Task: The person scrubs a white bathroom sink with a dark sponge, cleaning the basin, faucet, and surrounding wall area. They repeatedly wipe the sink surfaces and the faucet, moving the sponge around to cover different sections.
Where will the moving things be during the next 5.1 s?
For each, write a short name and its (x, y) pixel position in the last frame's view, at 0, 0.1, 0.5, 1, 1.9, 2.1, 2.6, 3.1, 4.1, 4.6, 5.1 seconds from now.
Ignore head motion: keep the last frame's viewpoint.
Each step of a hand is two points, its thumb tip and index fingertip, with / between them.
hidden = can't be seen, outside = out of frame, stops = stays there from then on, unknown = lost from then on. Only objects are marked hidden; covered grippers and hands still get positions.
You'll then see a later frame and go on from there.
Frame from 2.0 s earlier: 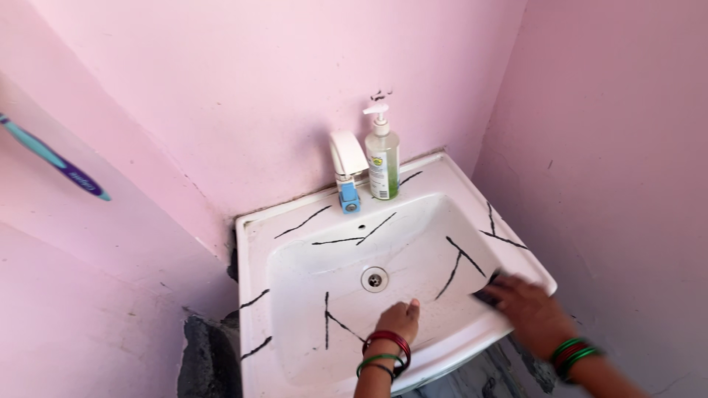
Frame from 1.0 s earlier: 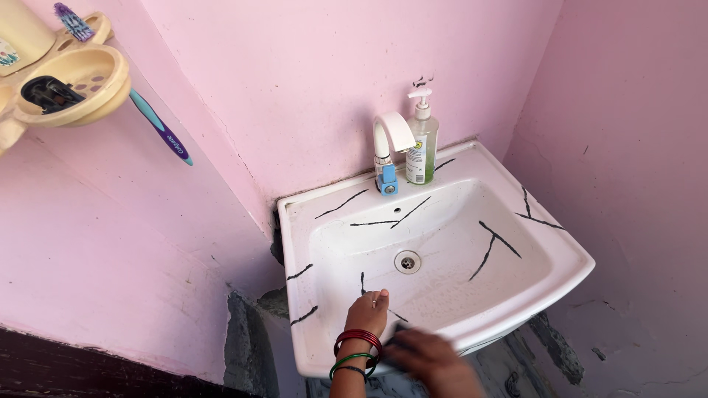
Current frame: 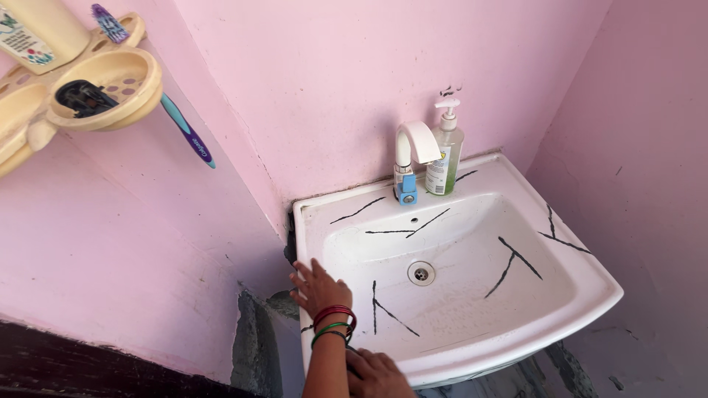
dark scrub sponge: (354, 360) (361, 368) (336, 356) (353, 367) (314, 247) (319, 226) (323, 205) (333, 202) (333, 210) (333, 213) (331, 215)
left hand: (337, 283)/(309, 260) (334, 287)/(305, 264) (337, 279)/(311, 265) (311, 269)/(305, 266) (278, 275)/(290, 276) (283, 269)/(294, 276) (296, 259)/(301, 276) (304, 254)/(308, 273) stops
right hand: (347, 385)/(342, 363) (374, 389)/(360, 366) (334, 385)/(324, 359) (363, 384)/(347, 361) (325, 265)/(310, 247) (322, 243)/(309, 227) (329, 218)/(316, 203) (341, 215)/(329, 204) (346, 222)/(329, 209) (346, 229)/(328, 213) (337, 229)/(325, 215)

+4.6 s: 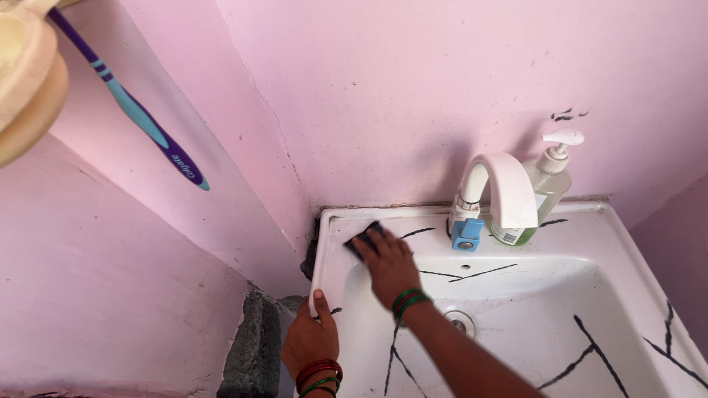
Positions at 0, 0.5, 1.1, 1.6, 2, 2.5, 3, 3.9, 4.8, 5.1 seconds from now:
dark scrub sponge: (365, 240) (361, 242) (363, 238) (370, 234) (382, 247) (445, 262) (526, 294) (416, 330) (490, 358) (412, 386)
left hand: (319, 290)/(313, 304) (319, 290)/(314, 308) (319, 288)/(310, 304) (318, 289)/(309, 308) (318, 293)/(310, 315) (316, 294)/(288, 282) (394, 274)/(394, 240) (385, 260)/(394, 237) stops
right hand: (376, 264)/(359, 239) (364, 261)/(354, 240) (371, 258)/(360, 236) (378, 252)/(368, 231) (386, 272)/(377, 244) (456, 282)/(441, 257) (515, 307)/(537, 287) (433, 358)/(418, 331) (492, 385)/(496, 349) outside/(415, 383)

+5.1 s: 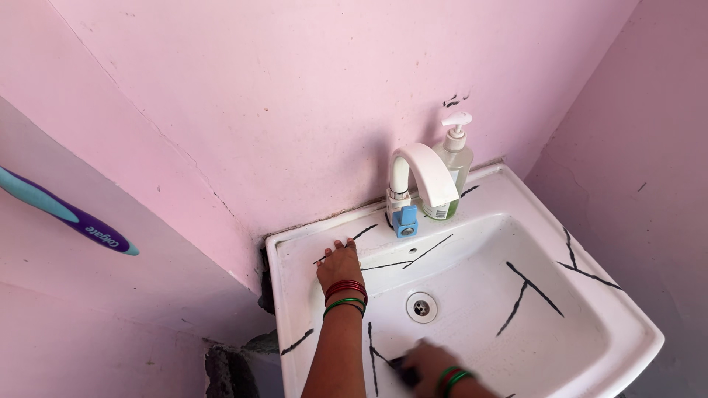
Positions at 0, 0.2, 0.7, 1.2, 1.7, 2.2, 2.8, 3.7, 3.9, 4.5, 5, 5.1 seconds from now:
dark scrub sponge: (406, 369) (486, 325) (437, 352) (377, 380) (414, 366) (481, 311) (477, 282) (405, 256) (423, 251) (400, 257) (433, 241) (457, 235)
left hand: (347, 263)/(348, 241) (347, 265)/(348, 241) (346, 263)/(348, 238) (349, 264)/(349, 239) (347, 265)/(348, 241) (345, 262)/(348, 238) (345, 263)/(348, 239) (345, 268)/(349, 237) (344, 266)/(351, 239) (347, 267)/(353, 238) (369, 246)/(360, 238) (414, 246)/(404, 237)
right hand: (420, 391)/(408, 366) (496, 344)/(487, 316) (444, 380)/(434, 345) outside/(383, 373) (423, 393)/(421, 373) (483, 343)/(487, 312) (483, 297)/(482, 280) (402, 260)/(424, 246) (420, 250)/(441, 235) (401, 262)/(404, 240) (438, 260)/(429, 234) (463, 251)/(453, 224)

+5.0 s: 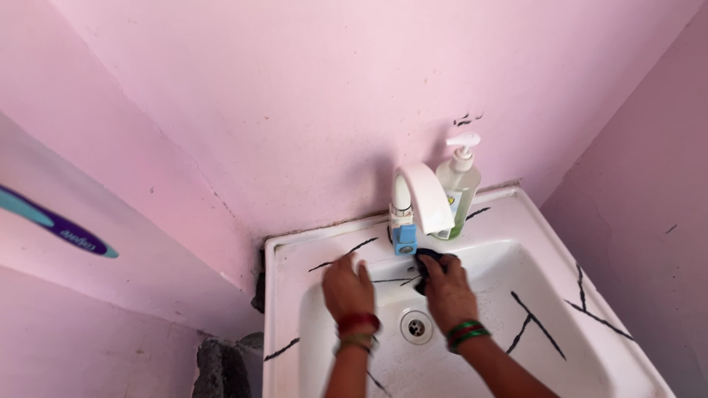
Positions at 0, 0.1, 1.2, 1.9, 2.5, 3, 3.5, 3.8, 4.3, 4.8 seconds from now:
dark scrub sponge: (428, 266) (454, 263) (431, 237) hidden hidden hidden hidden hidden (419, 234) (416, 232)
pump bottle of green hand soap: (457, 193) (457, 193) (351, 238) (347, 215) stops
left hand: (362, 265)/(353, 255) (407, 272)/(398, 260) (382, 249)/(330, 238) (422, 233)/(380, 209) (419, 240)/(383, 204) stops
right hand: (432, 287)/(425, 259) (458, 281)/(452, 251) (443, 249)/(419, 235) (422, 230)/(418, 220) (423, 224)/(421, 218) (418, 228)/(418, 219) (417, 231)/(418, 222) (416, 228)/(417, 214) (418, 238)/(418, 228) (415, 228)/(420, 223)

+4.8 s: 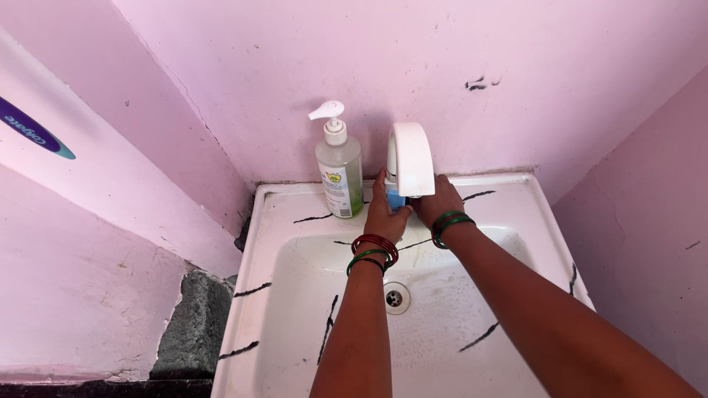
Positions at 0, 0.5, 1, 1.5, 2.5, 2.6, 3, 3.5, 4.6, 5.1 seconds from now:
dark scrub sponge: (413, 203) (414, 204) (415, 204) (416, 204) (416, 211) (415, 211) (446, 208) (432, 205) (434, 214) (435, 217)
left hand: (408, 210)/(382, 169) (410, 205)/(382, 164) (410, 205)/(381, 164) (412, 207)/(383, 164) (409, 197)/(378, 164) (410, 197)/(378, 165) (412, 200)/(378, 167) (414, 199)/(379, 165) (413, 200)/(377, 167) (398, 162)/(400, 164)
right hand: (413, 200)/(419, 195) (413, 190)/(417, 183) (412, 191)/(417, 181) (411, 210)/(414, 199) (407, 208)/(414, 196) (407, 209)/(412, 200) (423, 201)/(430, 195) (417, 206)/(427, 199) (424, 209)/(429, 205) (447, 185)/(432, 186)

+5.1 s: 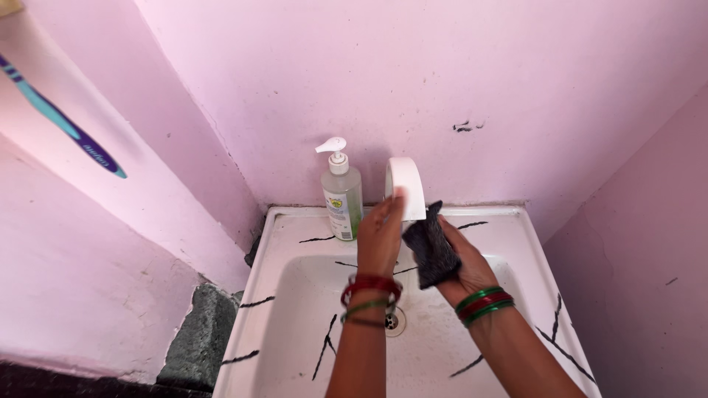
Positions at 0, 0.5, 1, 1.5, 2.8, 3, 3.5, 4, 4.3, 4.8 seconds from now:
dark scrub sponge: (431, 248) (421, 250) (409, 245) (413, 242) (412, 247) (429, 248) (409, 243) (406, 245) (407, 249) (405, 240)
left hand: (399, 197)/(402, 198) (427, 204)/(421, 197) (425, 207)/(418, 196) (425, 213)/(418, 199) (430, 211)/(422, 195) (421, 206)/(421, 198) (424, 208)/(418, 193) (425, 203)/(418, 188) (426, 208)/(420, 192) (421, 207)/(415, 196)
right hand: (444, 219)/(430, 219) (429, 221)/(415, 219) (431, 229)/(413, 221) (435, 231)/(414, 220) (433, 222)/(416, 214) (422, 217)/(413, 217) (439, 223)/(427, 211) (431, 216)/(407, 207) (430, 216)/(408, 206) (435, 226)/(418, 213)

